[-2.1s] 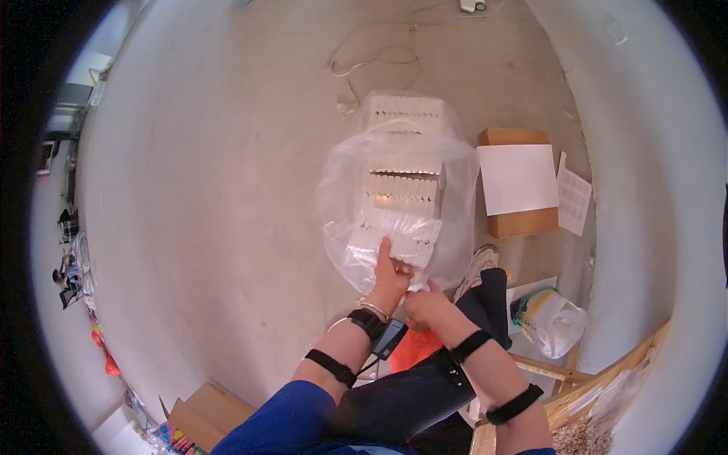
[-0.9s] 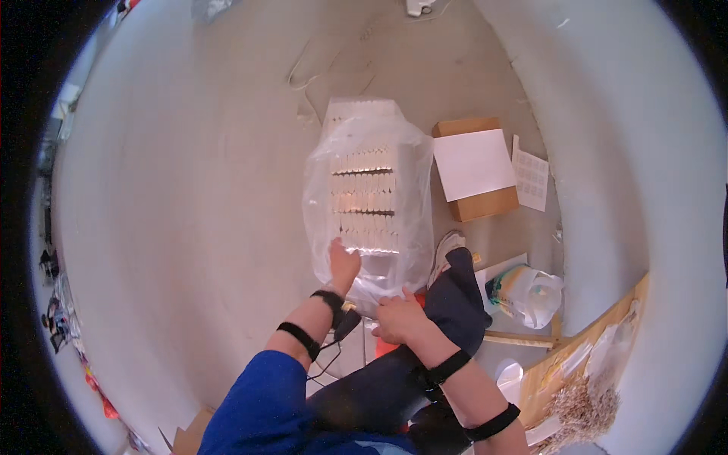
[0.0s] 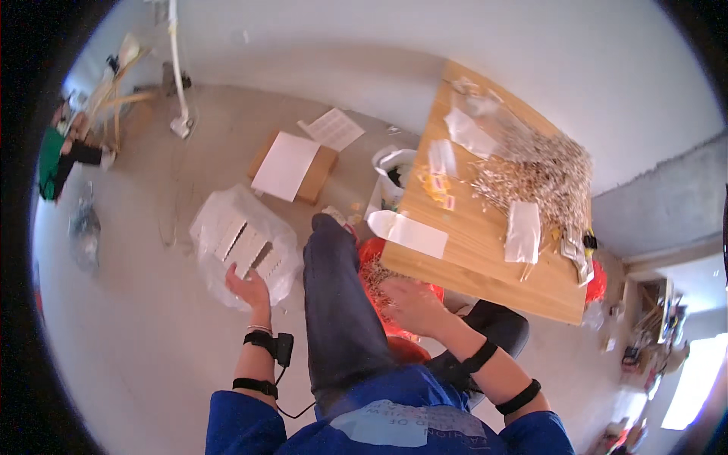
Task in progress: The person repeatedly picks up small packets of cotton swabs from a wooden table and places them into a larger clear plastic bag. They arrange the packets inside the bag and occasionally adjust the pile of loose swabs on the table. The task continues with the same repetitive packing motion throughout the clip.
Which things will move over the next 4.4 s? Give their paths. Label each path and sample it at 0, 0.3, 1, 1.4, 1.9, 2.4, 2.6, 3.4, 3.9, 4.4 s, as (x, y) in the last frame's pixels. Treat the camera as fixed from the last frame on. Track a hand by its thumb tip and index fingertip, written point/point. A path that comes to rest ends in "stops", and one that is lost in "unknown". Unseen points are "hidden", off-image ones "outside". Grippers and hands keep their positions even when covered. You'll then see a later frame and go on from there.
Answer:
flat stack of white plastic pouches: (523, 232) (523, 232) (530, 233) (564, 244) (570, 233) stops
empty clear zip bag: (483, 114) (483, 114) (483, 114) (483, 114) (483, 114) (483, 114) (483, 114) (483, 114) (481, 130) (473, 138)
left hand: (249, 271)/(232, 263) (405, 261)/(412, 232) (435, 257)/(437, 231) (433, 258)/(436, 232) (432, 262)/(434, 235) (436, 266)/(437, 239) stops
right hand: (386, 315)/(382, 287) (455, 291)/(471, 267) (512, 247)/(525, 241) (543, 259)/(548, 258) (559, 179)/(588, 165) (560, 182)/(563, 165) (555, 191)/(559, 180) (492, 169)/(499, 152) (493, 150)/(495, 153) (488, 156)/(489, 157)

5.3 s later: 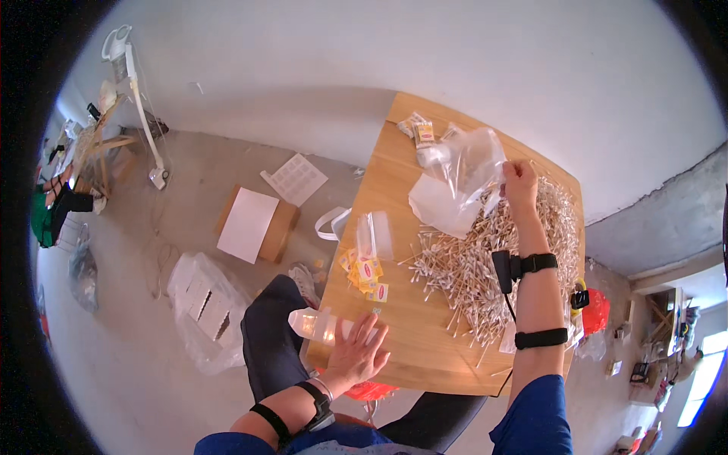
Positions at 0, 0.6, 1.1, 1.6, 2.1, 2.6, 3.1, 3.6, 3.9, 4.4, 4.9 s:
empty clear zip bag: (466, 166) (511, 159) stops
bunch of yellow-labelled swab packets: (419, 130) (419, 130) (415, 132) (459, 144) (436, 309) stops
small clear swab packet: (453, 134) (453, 134) (453, 134) (453, 134) (453, 134) (462, 150) (406, 270) (427, 327) (424, 360) (395, 372) (403, 371)
left hand: (385, 355)/(383, 328) (383, 361)/(381, 333) (387, 366)/(386, 338) (387, 361)/(384, 333) (386, 359)/(382, 331) (387, 364)/(388, 335) (375, 348)/(372, 321) (379, 339)/(376, 315) (413, 359)/(413, 345) (384, 362)/(377, 348) (399, 371)/(398, 368)
right hand: (504, 164)/(503, 169) (458, 137)/(475, 131) (403, 145)/(412, 124) (451, 164)/(459, 144) (429, 227)/(444, 225) (452, 158)/(467, 154) (400, 277)/(412, 278) (418, 341)/(427, 332) (411, 369)/(415, 352) (410, 375)/(411, 370) (396, 381)/(400, 380)

